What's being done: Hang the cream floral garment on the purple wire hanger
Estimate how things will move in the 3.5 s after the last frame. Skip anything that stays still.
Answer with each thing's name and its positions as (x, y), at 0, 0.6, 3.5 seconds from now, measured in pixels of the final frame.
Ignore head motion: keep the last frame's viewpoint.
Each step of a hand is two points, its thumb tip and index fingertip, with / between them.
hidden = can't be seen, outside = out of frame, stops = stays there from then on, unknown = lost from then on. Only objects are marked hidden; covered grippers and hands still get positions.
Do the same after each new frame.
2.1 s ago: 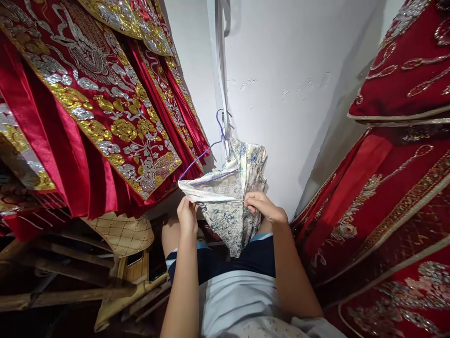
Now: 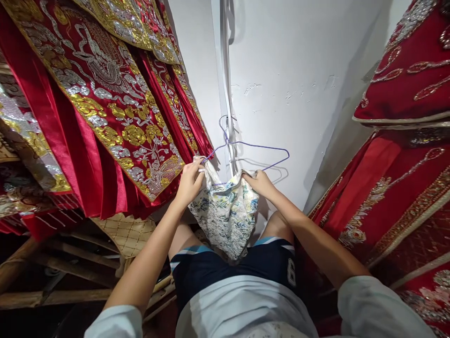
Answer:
cream floral garment: (226, 214) (242, 200) (231, 182)
purple wire hanger: (236, 160) (234, 153) (236, 148)
left hand: (204, 175)/(204, 172) (205, 166)/(210, 161) (193, 191)/(206, 187)
right hand: (243, 176)/(253, 181) (270, 160)/(271, 159) (290, 144)/(284, 151)

